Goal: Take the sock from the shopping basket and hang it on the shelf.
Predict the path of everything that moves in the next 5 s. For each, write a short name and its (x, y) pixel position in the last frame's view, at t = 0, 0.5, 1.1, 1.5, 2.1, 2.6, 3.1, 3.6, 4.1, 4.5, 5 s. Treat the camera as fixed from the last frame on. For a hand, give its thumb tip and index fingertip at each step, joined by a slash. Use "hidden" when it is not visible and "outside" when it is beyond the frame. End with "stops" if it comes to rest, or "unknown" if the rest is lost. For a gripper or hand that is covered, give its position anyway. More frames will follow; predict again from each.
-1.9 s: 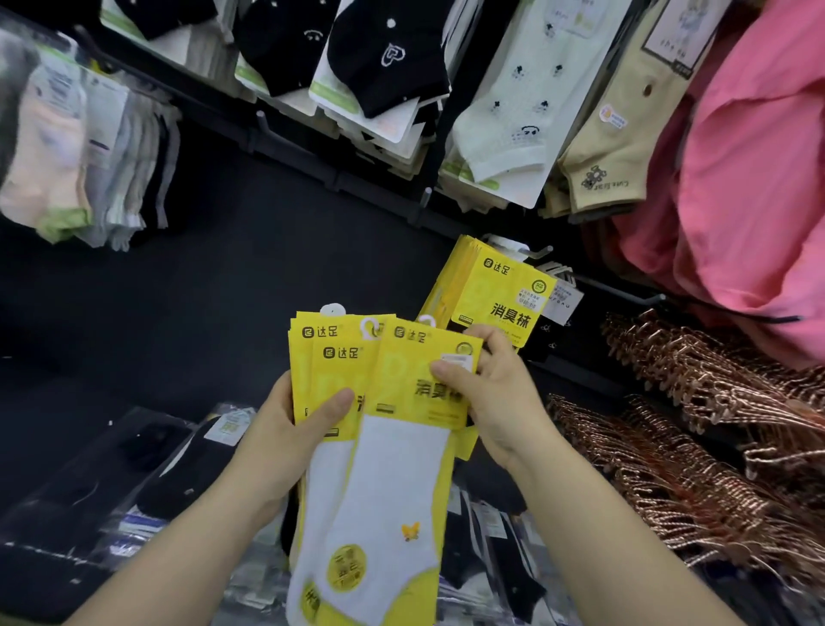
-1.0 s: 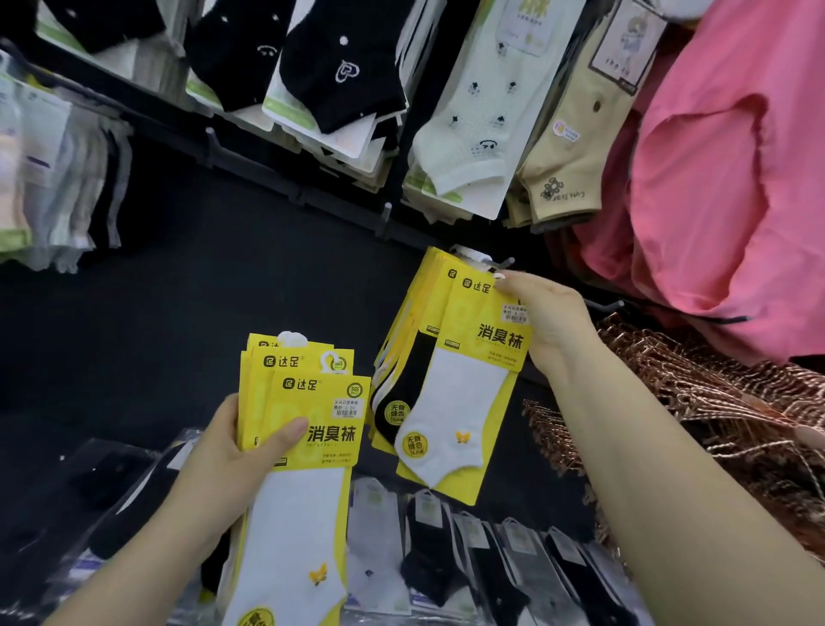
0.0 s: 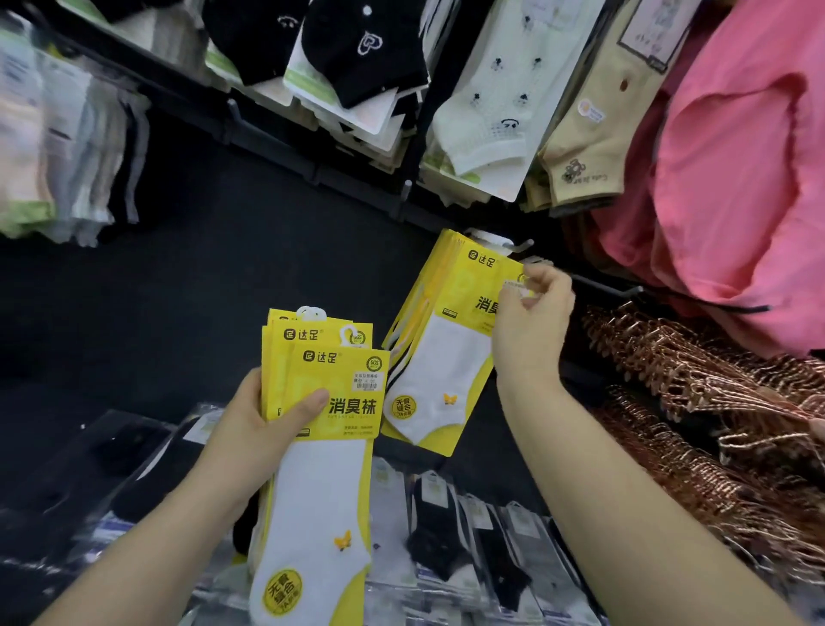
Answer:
white socks on yellow card: (450, 348) (465, 332) (465, 332) hidden hidden hidden hidden hidden hidden hidden hidden
white socks on yellow card: (322, 488) (361, 482) (357, 484) (440, 394) (453, 365) (452, 351) (450, 344) (456, 331) (456, 331) hidden hidden
cream socks on yellow card: hidden hidden hidden (322, 461) (311, 461) (312, 463) (322, 467) (359, 480) (427, 454) (464, 350) (466, 306)
left hand: (325, 394)/(306, 372) (350, 399)/(333, 370) (342, 390)/(319, 370) (328, 385)/(308, 370) (315, 382)/(297, 375) (319, 387)/(299, 377) (329, 385)/(312, 374) (333, 393)/(327, 374) (324, 388)/(315, 371) (310, 381)/(298, 369) (328, 388)/(317, 373)
right hand: (507, 284)/(519, 265) (371, 356)/(395, 340) (390, 328)/(389, 346) (506, 274)/(499, 275) (529, 237)/(521, 248) (499, 251)/(500, 259) (489, 273)/(521, 261) (380, 366)/(390, 337) (457, 330)/(459, 333) (512, 244)/(511, 241) (437, 302)/(453, 295)

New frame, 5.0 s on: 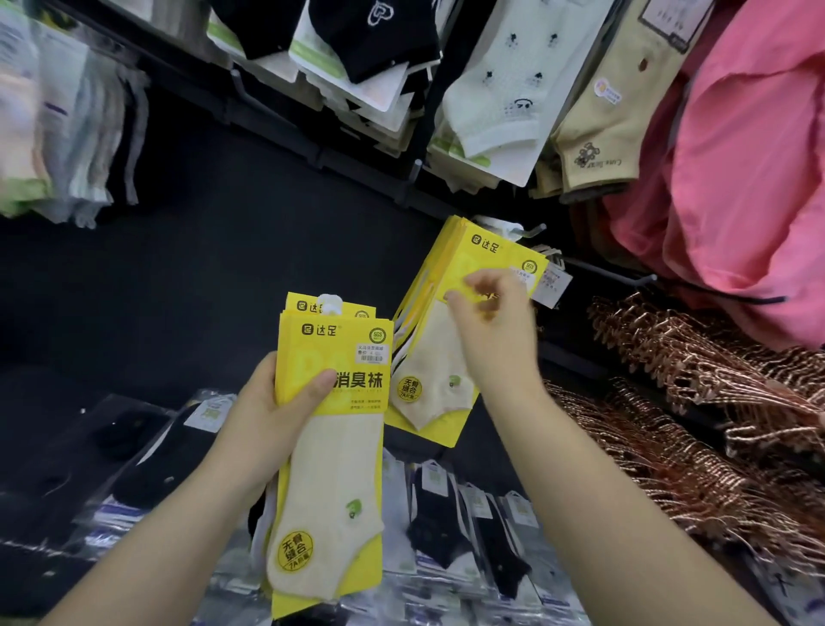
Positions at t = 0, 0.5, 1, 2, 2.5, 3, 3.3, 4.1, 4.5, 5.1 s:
cream socks on yellow card: (330, 462) (406, 454) (460, 425) (480, 305) (480, 305) hidden hidden hidden hidden hidden
cream socks on yellow card: hidden (319, 460) (331, 455) (338, 455) (390, 425) (463, 341) (464, 340) (444, 317) (444, 317) hidden
lavender socks on yellow card: hidden hidden hidden hidden (314, 437) (295, 445) (316, 451) (465, 383) (475, 358) (457, 339)
left hand: (332, 374)/(321, 359) (334, 376)/(333, 361) (331, 377)/(325, 358) (349, 375)/(339, 353) (322, 365)/(331, 351) (296, 350)/(299, 347) (318, 360)/(324, 350) (320, 362)/(325, 346) (325, 364)/(329, 355) (333, 365)/(341, 354)
right hand: (444, 288)/(462, 280) (420, 336)/(418, 314) (491, 313)/(487, 309) (379, 327)/(414, 314) (460, 304)/(455, 296) (526, 230)/(518, 225) (535, 263)/(542, 246) (539, 269)/(525, 267) (513, 243)/(513, 245) (476, 288)/(522, 275)

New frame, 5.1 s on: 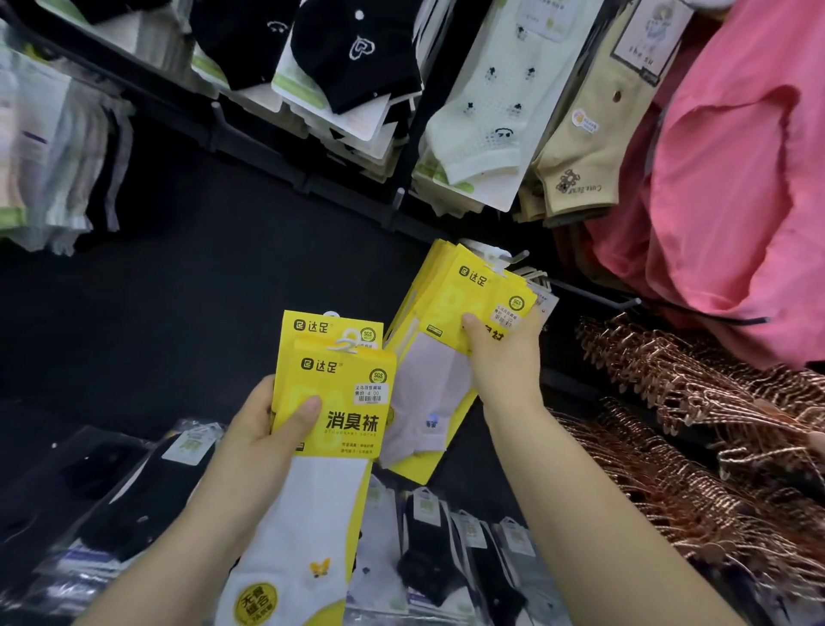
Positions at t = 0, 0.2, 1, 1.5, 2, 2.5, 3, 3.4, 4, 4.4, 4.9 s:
white socks on yellow card: (316, 488) (317, 488) (424, 424) (456, 389) (473, 350) hidden hidden hidden hidden hidden hidden
black socks on yellow card: hidden hidden (299, 482) (286, 479) (312, 474) (455, 379) (448, 377) (448, 377) hidden hidden hidden
black socks on yellow card: hidden hidden hidden hidden (298, 354) (308, 456) (326, 460) (355, 468) (461, 384) (458, 385) (434, 386)
left hand: (316, 397)/(324, 384) (320, 392)/(328, 380) (302, 393)/(312, 379) (291, 390)/(302, 375) (322, 392)/(321, 365) (295, 389)/(319, 384) (309, 409)/(329, 398) (347, 428)/(373, 407) (377, 454)/(398, 421) (377, 459)/(391, 413) (388, 480)/(384, 413)
right hand: (463, 312)/(509, 298) (453, 339)/(497, 308) (504, 315)/(501, 315) (515, 271)/(510, 269) (376, 340)/(378, 349) (520, 255)/(512, 257) (459, 335)/(476, 320) (413, 328)/(409, 323) (517, 251)/(507, 251) (522, 284)/(539, 268) (458, 430)/(464, 391)

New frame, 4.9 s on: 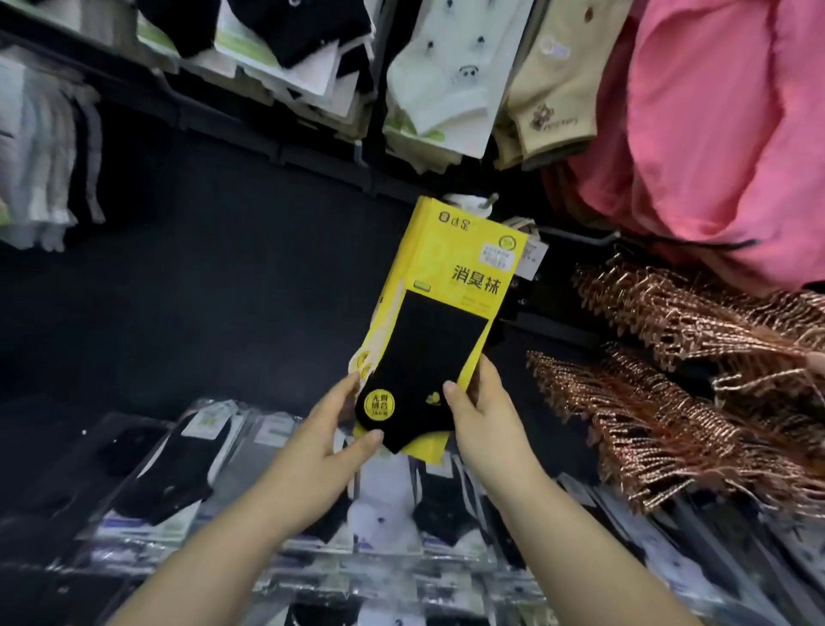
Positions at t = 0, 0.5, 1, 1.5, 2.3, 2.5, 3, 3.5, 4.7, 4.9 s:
left hand: (379, 431)/(371, 369) outside outside outside outside outside outside outside outside outside
right hand: (446, 380)/(451, 343) outside outside outside outside outside outside outside outside outside

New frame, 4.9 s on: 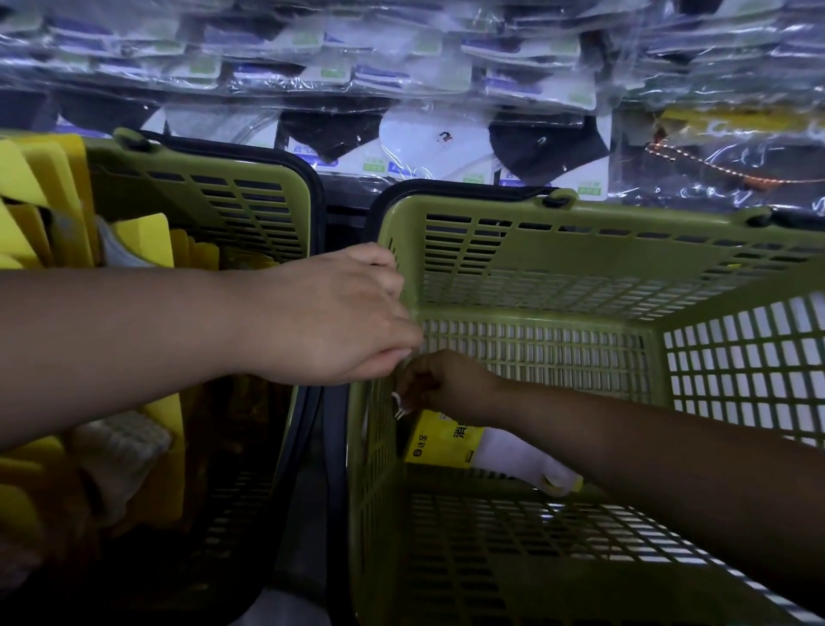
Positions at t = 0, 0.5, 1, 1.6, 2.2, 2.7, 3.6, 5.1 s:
left hand: (411, 345)/(383, 352) (412, 338)/(381, 347) (413, 344)/(382, 348) outside unknown
right hand: (408, 404)/(401, 396) (425, 364)/(420, 367) (430, 430)/(425, 428) unknown

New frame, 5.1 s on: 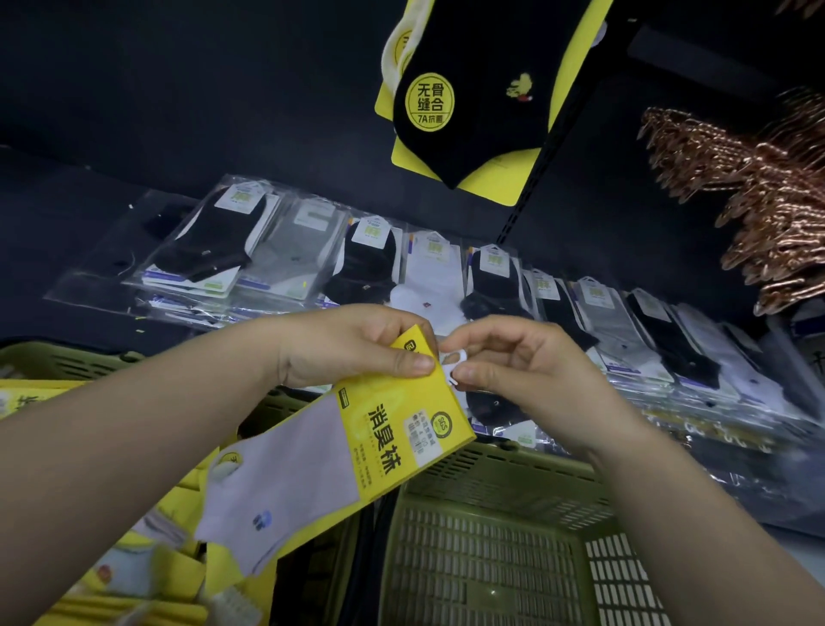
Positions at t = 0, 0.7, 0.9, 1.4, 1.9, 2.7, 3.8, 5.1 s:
lavender socks on yellow card: (338, 452) (445, 345) (440, 361) (397, 397) (363, 392) (340, 328) outside outside
left hand: (430, 367)/(435, 366) (470, 338)/(484, 330) (470, 340)/(478, 340) (460, 357)/(457, 357) (450, 355)/(439, 356) (452, 238)/(485, 255) outside (462, 39)/outside
right hand: (451, 377)/(440, 352) (492, 329)/(486, 323) (493, 333)/(488, 333) (477, 356)/(474, 364) (457, 364)/(455, 368) (472, 230)/(466, 227) outside (488, 35)/(545, 15)

